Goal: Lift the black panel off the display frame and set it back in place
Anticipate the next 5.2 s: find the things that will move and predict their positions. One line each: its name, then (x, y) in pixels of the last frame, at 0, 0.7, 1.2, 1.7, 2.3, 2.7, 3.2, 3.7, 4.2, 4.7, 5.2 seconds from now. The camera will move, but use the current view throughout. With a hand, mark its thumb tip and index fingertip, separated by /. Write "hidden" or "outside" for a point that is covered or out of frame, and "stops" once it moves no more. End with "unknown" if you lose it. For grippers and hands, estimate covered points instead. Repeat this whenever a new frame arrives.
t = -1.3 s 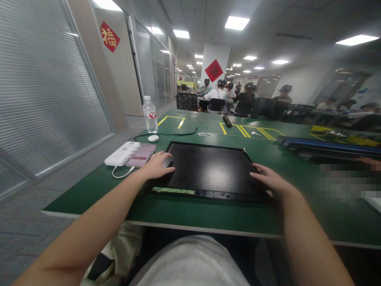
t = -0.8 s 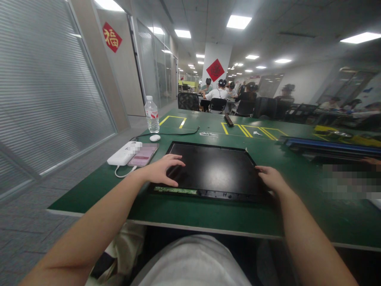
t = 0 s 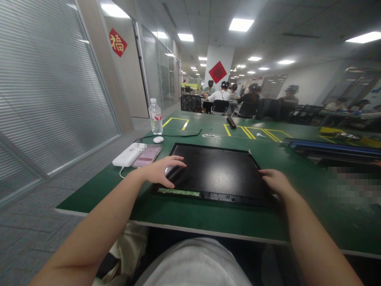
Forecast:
left hand: (173, 187)/(186, 168) (176, 184)/(185, 168) (174, 164)/(175, 158) (169, 163)/(175, 158) (172, 158)/(176, 150) (174, 158)/(174, 150) (176, 161)/(177, 151) stops

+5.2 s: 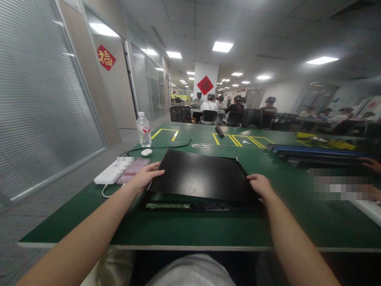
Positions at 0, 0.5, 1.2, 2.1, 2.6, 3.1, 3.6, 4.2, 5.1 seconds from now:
flat black display panel: (200, 173) (201, 170) (205, 163) (248, 158) (265, 164) (263, 164) (260, 164) (260, 165) (257, 159)
left hand: (167, 172)/(166, 164) (167, 168)/(168, 157) (159, 161)/(161, 151) (168, 177)/(168, 171) (168, 180)/(169, 174) (169, 182)/(170, 175) (170, 184)/(171, 177) (170, 184)/(171, 179) (170, 182)/(170, 176)
right hand: (252, 184)/(245, 179) (247, 175)/(248, 170) (254, 167)/(250, 166) (274, 170)/(275, 170) (282, 175)/(285, 176) (273, 176)/(279, 176) (267, 177)/(272, 175) (267, 177)/(271, 174) (268, 169)/(272, 169)

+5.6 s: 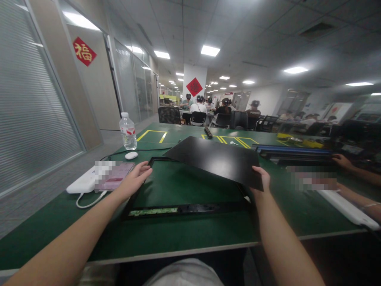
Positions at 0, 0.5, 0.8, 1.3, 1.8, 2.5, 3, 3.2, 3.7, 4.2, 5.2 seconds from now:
flat black display panel: (217, 159) (200, 169) (191, 168) (184, 168) (183, 168) (186, 175) (189, 177) stops
left hand: (152, 169)/(150, 163) (151, 174)/(153, 166) (146, 168)/(149, 161) (142, 167)/(144, 159) (143, 167)/(144, 159) (145, 173)/(144, 166) (149, 176)/(147, 171) (150, 177)/(148, 172) stops
right hand: (252, 167)/(249, 165) (244, 168)/(242, 168) (236, 172)/(232, 170) (238, 171)/(234, 168) (239, 170)/(236, 166) (238, 171)/(237, 169) (240, 171)/(239, 170) (240, 171)/(239, 170) (238, 171)/(237, 171) stops

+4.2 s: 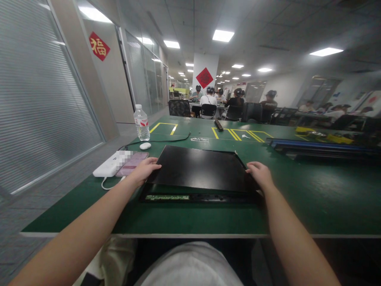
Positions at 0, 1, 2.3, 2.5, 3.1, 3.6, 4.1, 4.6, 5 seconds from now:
left hand: (164, 167)/(161, 161) (164, 167)/(162, 162) (164, 171)/(161, 170) (163, 172)/(160, 172) (162, 172)/(159, 173) (167, 178)/(168, 166) (164, 192)/(174, 172) (165, 192)/(175, 174) (166, 192)/(176, 176)
right hand: (248, 166)/(246, 166) (249, 166)/(247, 167) (249, 170)/(248, 166) (249, 169)/(247, 165) (249, 171)/(247, 166) (247, 170)/(244, 166) (239, 173)/(235, 169) stops

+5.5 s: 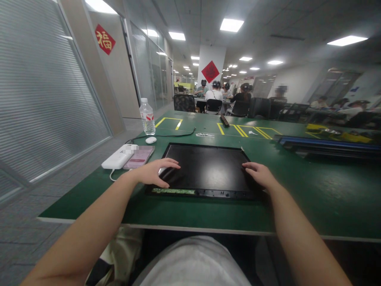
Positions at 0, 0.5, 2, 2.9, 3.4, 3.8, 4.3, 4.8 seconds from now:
left hand: (169, 186)/(180, 170) (169, 184)/(181, 173) (159, 166)/(167, 160) (159, 165)/(168, 157) (159, 165)/(169, 158) (165, 163)/(171, 153) (167, 160)/(168, 150) (171, 161)/(170, 152)
right hand: (246, 170)/(241, 167) (246, 169)/(242, 167) (254, 172)/(249, 168) (255, 175)/(250, 168) stops

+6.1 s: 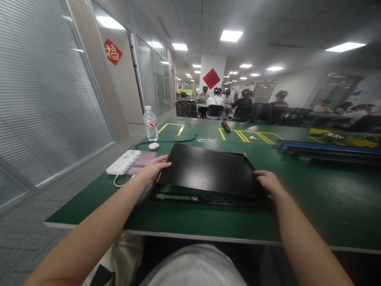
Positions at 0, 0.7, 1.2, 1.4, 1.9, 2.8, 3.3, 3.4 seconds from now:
flat black display panel: (210, 168) (209, 164) (209, 163) (210, 161) (215, 158) (259, 161) (282, 163) (283, 162)
left hand: (172, 166)/(173, 157) (158, 145)/(175, 148) (168, 162)/(176, 145) (167, 163)/(174, 144) (162, 157)/(171, 143) (162, 149)/(170, 155) (166, 152)/(172, 157) (168, 153)/(172, 157)
right hand: (258, 180)/(252, 173) (256, 178)/(251, 174) (255, 172)/(253, 171) (257, 169)/(255, 172) (267, 163)/(261, 163) unknown

